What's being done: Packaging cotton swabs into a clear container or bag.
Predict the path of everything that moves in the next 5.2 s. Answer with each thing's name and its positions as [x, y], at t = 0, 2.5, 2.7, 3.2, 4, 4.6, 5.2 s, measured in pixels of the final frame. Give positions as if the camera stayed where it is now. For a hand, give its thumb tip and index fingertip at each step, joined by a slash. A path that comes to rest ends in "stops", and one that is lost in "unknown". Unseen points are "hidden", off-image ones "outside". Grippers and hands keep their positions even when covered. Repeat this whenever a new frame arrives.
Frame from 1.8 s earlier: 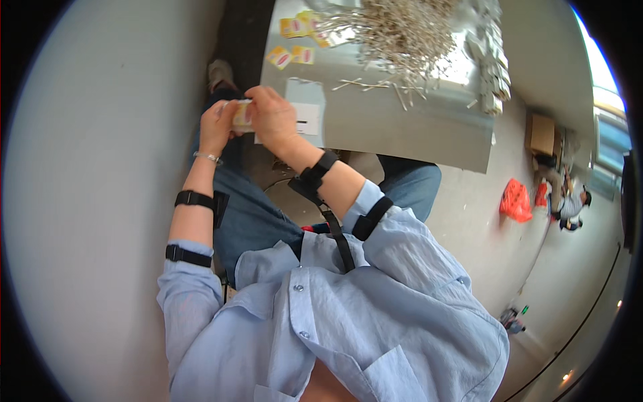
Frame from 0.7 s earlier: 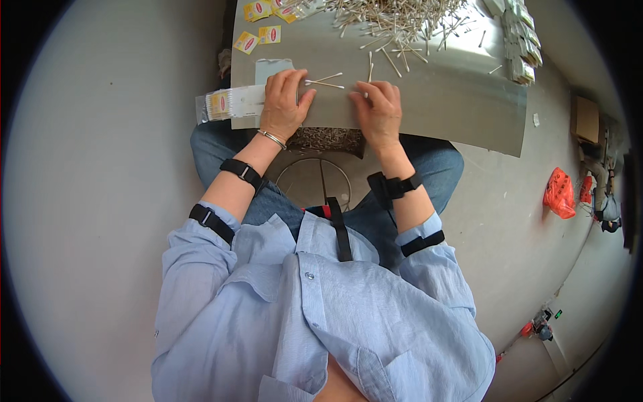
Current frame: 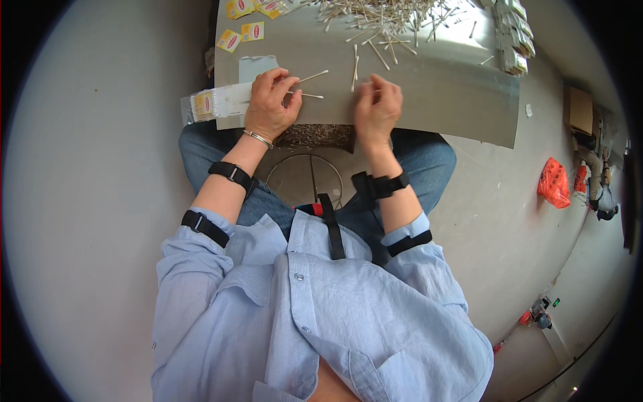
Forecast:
bunch of cotton swabs: [308, 85] [291, 90] [295, 91] [292, 90] [290, 91] [279, 85] [284, 89]
left hand: [296, 93]/[296, 82] [282, 87]/[270, 67] [275, 85]/[263, 60] [271, 86]/[263, 60] [271, 86]/[261, 60] [268, 87]/[260, 60] [259, 84]/[245, 58]
right hand: [362, 86]/[368, 79] [319, 74]/[320, 69] [323, 80]/[317, 74] [321, 112]/[318, 104] [322, 53]/[317, 44] [280, 81]/[288, 68] [290, 67]/[292, 63]

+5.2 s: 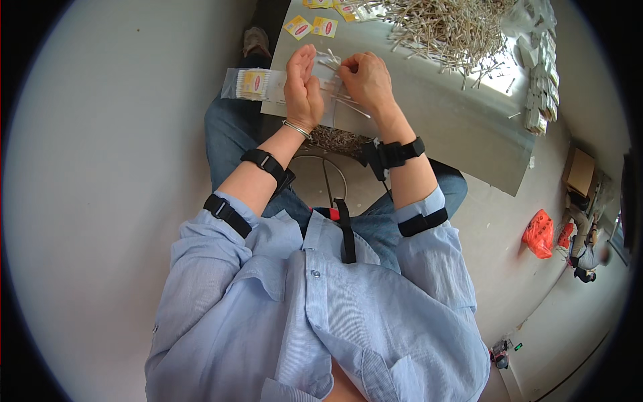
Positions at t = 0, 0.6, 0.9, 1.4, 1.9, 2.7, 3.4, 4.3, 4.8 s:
left hand: [311, 78]/[306, 48] [313, 74]/[317, 48] [317, 77]/[321, 49] [322, 77]/[329, 53] [322, 75]/[330, 55] [334, 88]/[334, 80] [335, 87]/[335, 79] stops
right hand: [343, 70]/[345, 68] [349, 75]/[345, 70] [348, 76]/[344, 69] [380, 92]/[389, 71] [357, 84]/[367, 63] [376, 51]/[391, 41] [384, 53]/[389, 33] [354, 77]/[356, 75] [355, 65]/[354, 61]

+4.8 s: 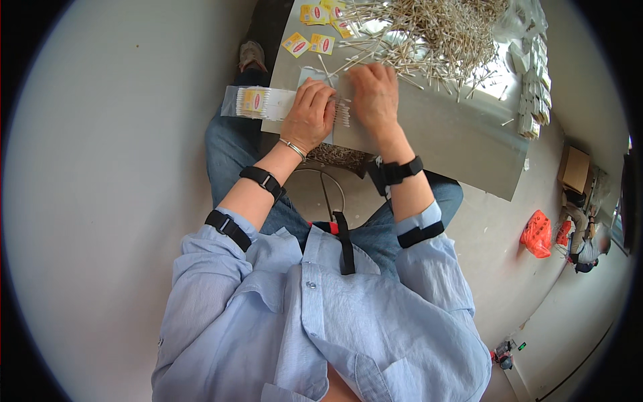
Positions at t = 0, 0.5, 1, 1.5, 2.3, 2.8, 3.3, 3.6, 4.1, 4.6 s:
wooden cotton swab: [325, 71] [325, 71] [325, 71] [325, 71] [325, 71] [320, 71] [321, 89] [330, 88] [332, 91] [333, 95]
left hand: [331, 102]/[333, 91] [333, 103]/[333, 95] [330, 103]/[332, 95] [328, 100]/[331, 91] [308, 90]/[304, 69] [314, 92]/[314, 73] [314, 84]/[312, 77] [308, 80]/[309, 84] [309, 82]/[311, 89] [313, 84]/[314, 91]
right hand: [351, 81]/[350, 76] [348, 71]/[345, 68] [356, 98]/[356, 94] [383, 109]/[386, 107] [338, 87]/[341, 85] [332, 84]/[338, 82] [340, 100]/[342, 101] [355, 130]/[353, 130] [339, 92]/[341, 88] [338, 93]/[337, 93]

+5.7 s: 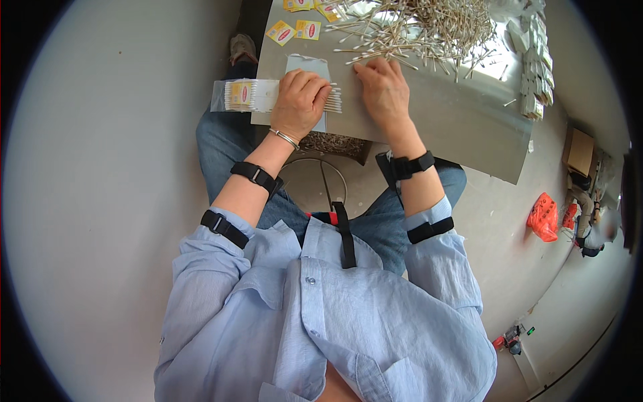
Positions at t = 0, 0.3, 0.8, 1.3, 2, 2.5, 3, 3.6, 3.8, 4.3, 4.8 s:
bunch of cotton swabs: [328, 97] [327, 100] [327, 99] [317, 97] [302, 98] [299, 100] [309, 97] [305, 98] [304, 98] [305, 91] [302, 92]
left hand: [327, 89]/[325, 85] [325, 89]/[323, 84] [321, 85]/[321, 70] [290, 73]/[289, 49] [281, 76]/[295, 48] [281, 73]/[296, 47] [283, 76]/[297, 48] [283, 71]/[301, 54] [283, 68]/[300, 55] [297, 123]/[306, 101] [301, 126]/[309, 101]
right hand: [360, 77]/[359, 72] [355, 145]/[360, 143] [360, 61]/[361, 57] [334, 75]/[331, 65] [296, 126]/[317, 83] [292, 128]/[312, 82] [325, 96]/[350, 64] [299, 122]/[321, 79] unknown

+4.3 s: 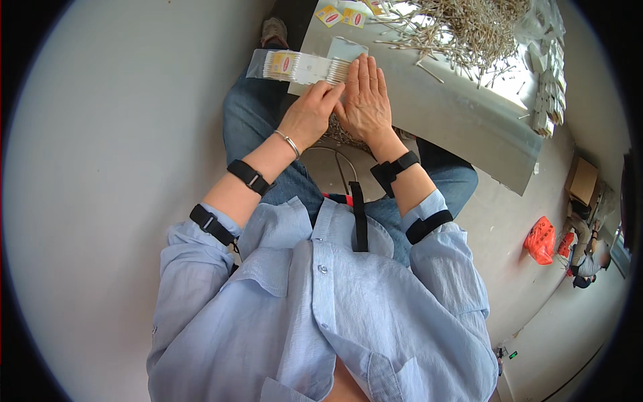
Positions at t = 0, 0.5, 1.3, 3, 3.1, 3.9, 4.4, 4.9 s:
left hand: [329, 100]/[340, 82] [330, 105]/[343, 82] [335, 102]/[343, 77] [324, 85]/[327, 59] [319, 83]/[321, 59] [327, 89]/[321, 86] [327, 89]/[322, 85] [328, 84]/[321, 74]

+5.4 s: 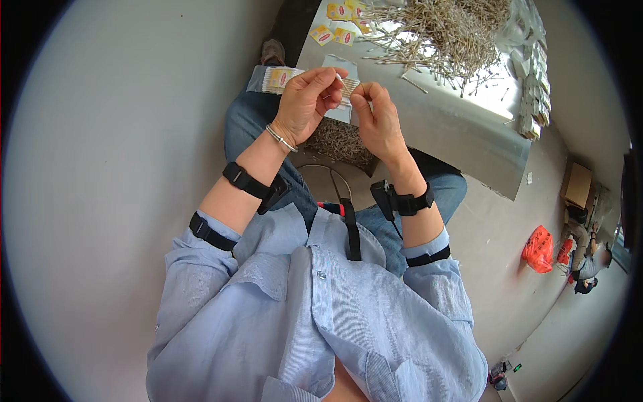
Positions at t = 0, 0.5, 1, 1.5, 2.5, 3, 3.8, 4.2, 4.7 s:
wooden cotton swab: [345, 85] [350, 98] [347, 106] [331, 107] hidden hidden hidden hidden hidden
wooden cotton swab: hidden hidden hidden hidden [369, 88] [350, 95] hidden hidden hidden
left hand: [329, 71]/[345, 74] [332, 75]/[349, 82] [336, 85]/[343, 89] [319, 114]/[318, 90] [335, 93]/[333, 77] [342, 74]/[345, 76] [335, 110]/[331, 69] [336, 90]/[327, 61] [333, 84]/[337, 66]
right hand: [354, 98]/[356, 97] [357, 104]/[346, 111] [348, 112]/[345, 115] [339, 124]/[342, 120] [374, 95]/[373, 97] [356, 91]/[347, 96] [348, 89]/[345, 77] [355, 85]/[358, 69] [352, 89]/[363, 67]

